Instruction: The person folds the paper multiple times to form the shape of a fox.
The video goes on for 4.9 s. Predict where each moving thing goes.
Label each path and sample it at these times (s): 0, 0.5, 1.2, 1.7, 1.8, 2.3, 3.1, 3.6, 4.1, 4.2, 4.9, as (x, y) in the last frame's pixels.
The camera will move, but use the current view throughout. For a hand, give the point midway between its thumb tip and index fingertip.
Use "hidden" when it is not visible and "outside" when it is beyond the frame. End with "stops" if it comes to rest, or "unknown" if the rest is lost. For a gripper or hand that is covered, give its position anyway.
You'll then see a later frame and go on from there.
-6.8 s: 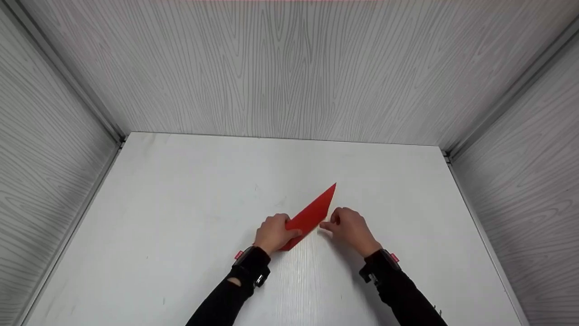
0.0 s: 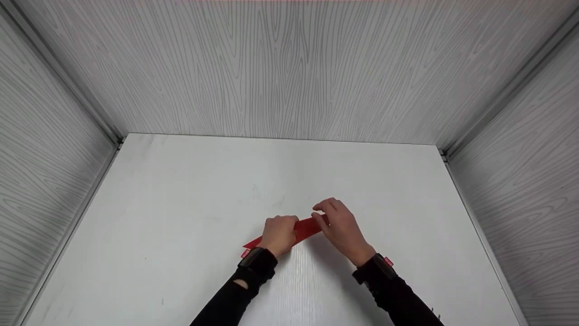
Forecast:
red folded paper: (297, 231) (300, 235) (306, 233) (307, 233) stops
right hand: (310, 209) (313, 218) (317, 216) (319, 216) (318, 216) (318, 230) (325, 225) (332, 220) (340, 218) (340, 217) (331, 219)

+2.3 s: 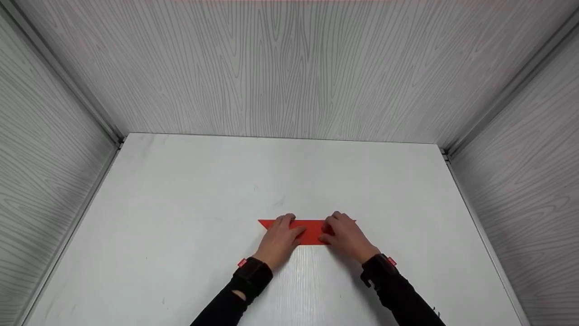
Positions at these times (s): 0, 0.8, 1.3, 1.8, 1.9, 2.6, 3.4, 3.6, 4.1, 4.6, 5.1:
right hand: (319, 230) (325, 225) (333, 220) (341, 217) (341, 217) (332, 218) (322, 225) (319, 229) (315, 235) (314, 238) (313, 240)

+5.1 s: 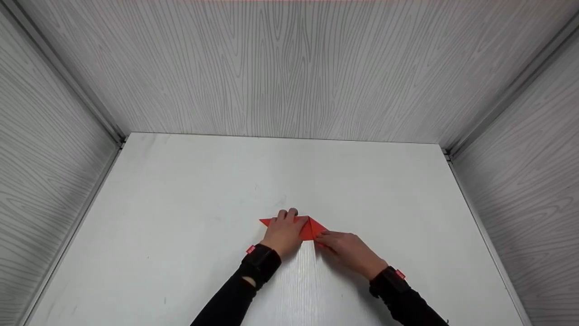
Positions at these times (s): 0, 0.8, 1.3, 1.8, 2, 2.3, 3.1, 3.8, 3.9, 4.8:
right hand: (315, 240) (313, 241) (314, 245) (314, 249) (314, 247) (318, 230) (316, 216) (317, 218) (318, 220) (336, 234)

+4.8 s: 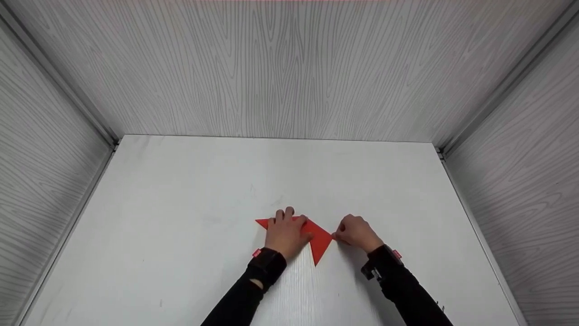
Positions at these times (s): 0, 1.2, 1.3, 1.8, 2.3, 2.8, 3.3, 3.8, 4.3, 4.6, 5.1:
right hand: (332, 233) (319, 223) (319, 223) (319, 224) (319, 223) (310, 215) (320, 226) (332, 233) (327, 228) (315, 221) (309, 221)

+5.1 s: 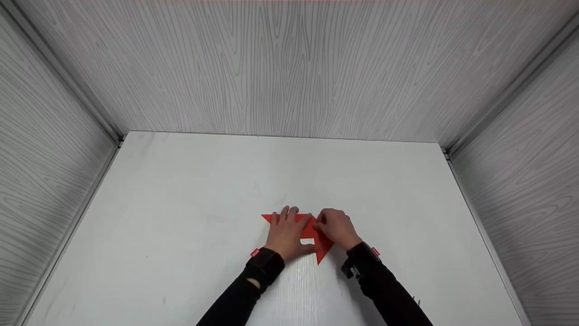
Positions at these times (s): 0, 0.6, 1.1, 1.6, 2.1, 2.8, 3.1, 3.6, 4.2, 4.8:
left hand: (310, 227) (279, 216) (277, 216) (274, 218) (279, 214) (297, 228) (299, 232) (302, 237) (302, 240) (306, 239)

